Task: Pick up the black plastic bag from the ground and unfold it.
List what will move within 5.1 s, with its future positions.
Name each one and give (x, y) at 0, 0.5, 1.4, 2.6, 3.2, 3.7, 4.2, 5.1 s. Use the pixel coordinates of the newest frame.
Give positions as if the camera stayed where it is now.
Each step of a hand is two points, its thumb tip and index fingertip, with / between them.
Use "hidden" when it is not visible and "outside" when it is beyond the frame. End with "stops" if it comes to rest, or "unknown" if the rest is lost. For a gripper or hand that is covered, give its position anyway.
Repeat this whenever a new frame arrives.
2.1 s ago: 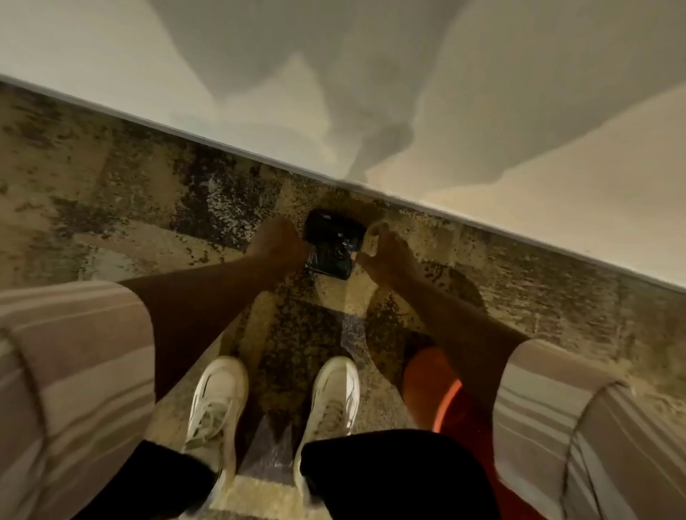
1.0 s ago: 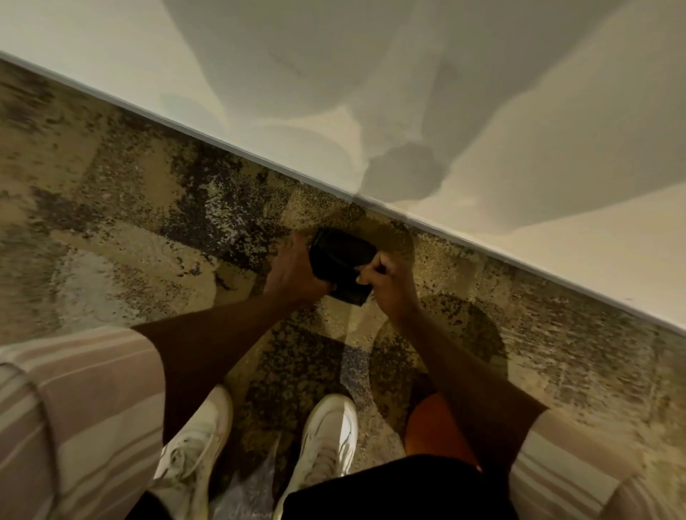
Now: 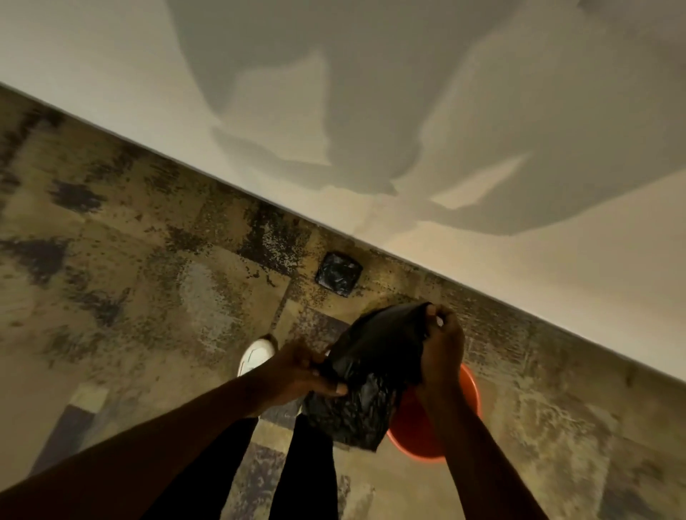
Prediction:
black plastic bag: (368, 370) (354, 354) (327, 378) (265, 471) (270, 450) (301, 434) (320, 408) (354, 483)
left hand: (335, 393)/(344, 390) (319, 339)/(317, 342) (297, 363)/(282, 352) (230, 518)/(192, 428) (255, 429)/(245, 422) (247, 411)/(245, 452) (192, 329)/(228, 312) (287, 356)/(259, 371)
right hand: (433, 307)/(423, 307) (428, 323)/(427, 319) (402, 403)/(409, 410) (366, 480)/(369, 459) (387, 446)/(379, 436) (373, 476)/(375, 444) outside/(466, 463) outside

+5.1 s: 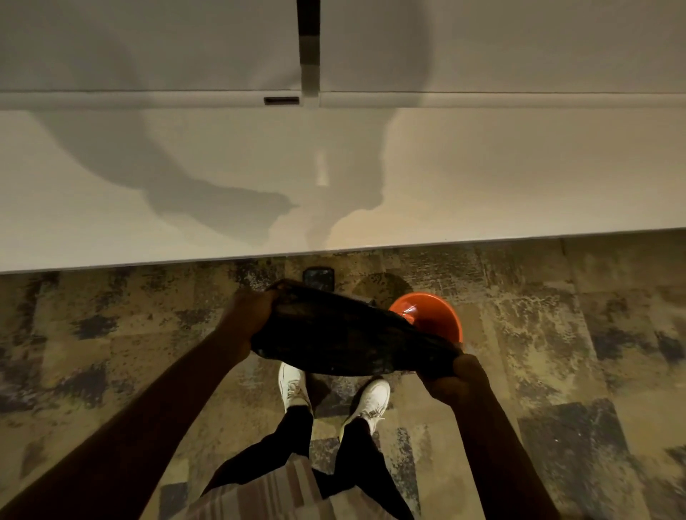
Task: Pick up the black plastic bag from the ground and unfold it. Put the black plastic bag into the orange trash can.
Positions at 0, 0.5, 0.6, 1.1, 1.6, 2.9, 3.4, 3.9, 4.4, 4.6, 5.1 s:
black plastic bag: (345, 335) (377, 351) (381, 349) (453, 212) (388, 366) hidden (432, 338) (413, 348) (416, 345) (417, 342) (422, 339)
left hand: (284, 286)/(277, 306) (318, 291)/(317, 312) (327, 304)/(319, 318) (365, 262)/(378, 228) (300, 339)/(315, 336) unknown
right hand: (445, 344)/(420, 349) (435, 355)/(429, 352) (453, 345)/(443, 350) (481, 284)/(493, 258) (470, 365)/(459, 357) unknown

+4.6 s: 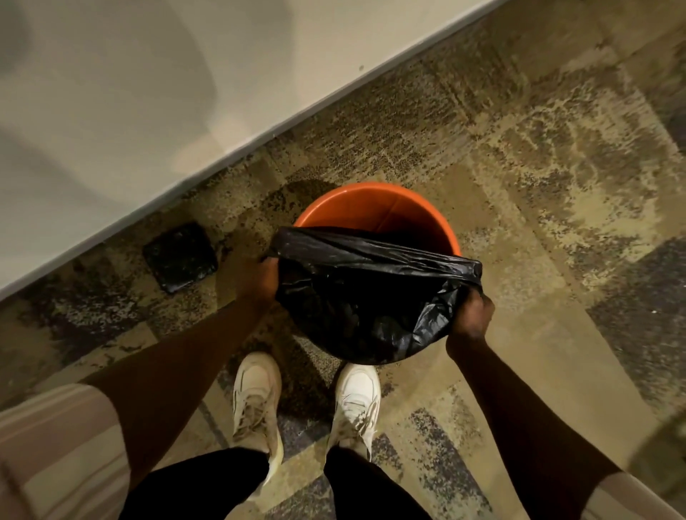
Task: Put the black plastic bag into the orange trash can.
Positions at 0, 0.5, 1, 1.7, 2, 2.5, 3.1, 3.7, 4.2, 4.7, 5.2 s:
black plastic bag: (373, 294) (375, 290) (374, 284) (374, 281) (376, 283) (376, 285) (378, 282) (377, 279) (375, 278) (372, 278) (369, 275)
orange trash can: (375, 262) (375, 262) (375, 262) (375, 262) (375, 262) (375, 262) (376, 272) (373, 271) (370, 274) (367, 275) (364, 273)
left hand: (271, 258)/(279, 263) (291, 219)/(287, 216) (318, 211)/(310, 207) (309, 201)/(316, 196) (314, 202)/(317, 199) (323, 212)/(319, 204) (335, 212)/(326, 205) (346, 204)/(327, 202) (338, 195)/(320, 204) (314, 196)/(310, 215) (288, 248)/(287, 254)
right hand: (459, 289)/(450, 286) (469, 268)/(467, 260) (462, 248)/(469, 250) (445, 223)/(451, 222) (449, 220)/(452, 220) (446, 216)/(439, 223) (439, 221)/(434, 227) (405, 187)/(408, 189) (395, 176)/(398, 182) (347, 185)/(352, 186) (345, 171)/(357, 183)

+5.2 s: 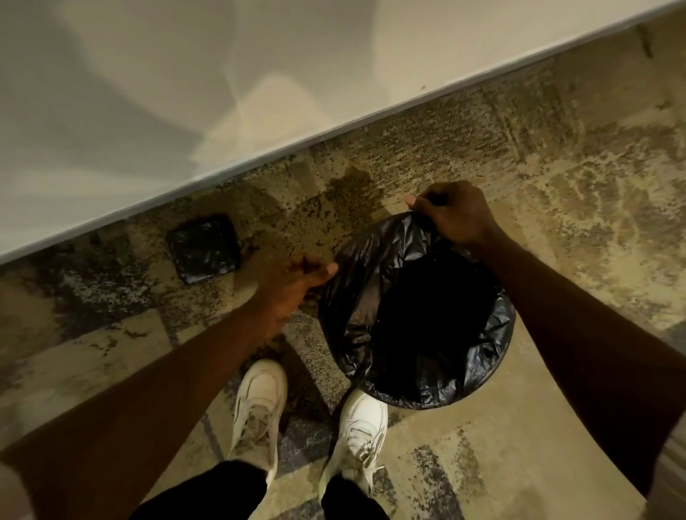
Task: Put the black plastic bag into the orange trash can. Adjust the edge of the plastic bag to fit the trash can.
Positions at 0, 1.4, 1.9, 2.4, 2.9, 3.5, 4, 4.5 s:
left hand: (337, 268)/(332, 272) (326, 281)/(334, 286) (321, 326)/(327, 322) (308, 303)/(312, 303) (401, 349)/(379, 313) (410, 367)/(373, 317) (412, 427)/(394, 358) (390, 345)/(381, 281)
right hand: (409, 197)/(417, 211) (465, 221)/(474, 248) (416, 220)/(418, 221) (428, 220)/(442, 204) (418, 333)/(438, 306) (424, 338)/(438, 321) (418, 324)/(432, 304) (419, 379)/(447, 356)

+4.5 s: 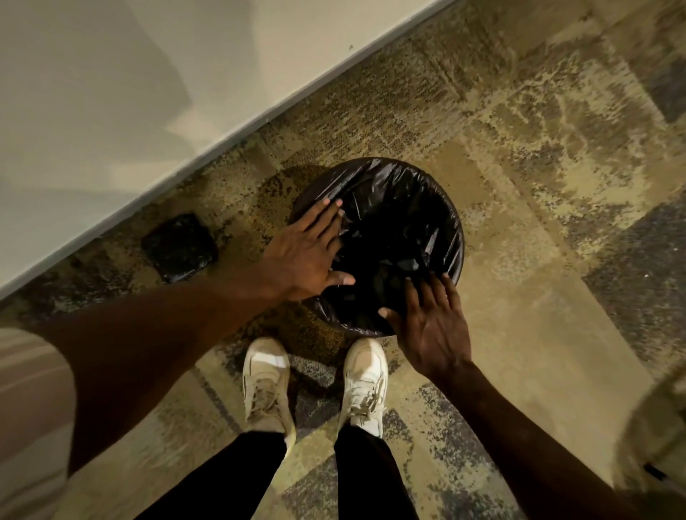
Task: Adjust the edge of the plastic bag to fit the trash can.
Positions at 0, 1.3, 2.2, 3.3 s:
black plastic bag: (379, 244) (373, 248) (375, 247) (253, 147)
orange trash can: (379, 247) (379, 247) (377, 247) (259, 151)
left hand: (354, 280)/(339, 229) (331, 279)/(319, 288) (301, 269)/(288, 268) (172, 174)/(165, 182)
right hand: (388, 305)/(413, 283) (413, 294)/(431, 274) (454, 270)/(453, 268) (338, 170)/(343, 173)

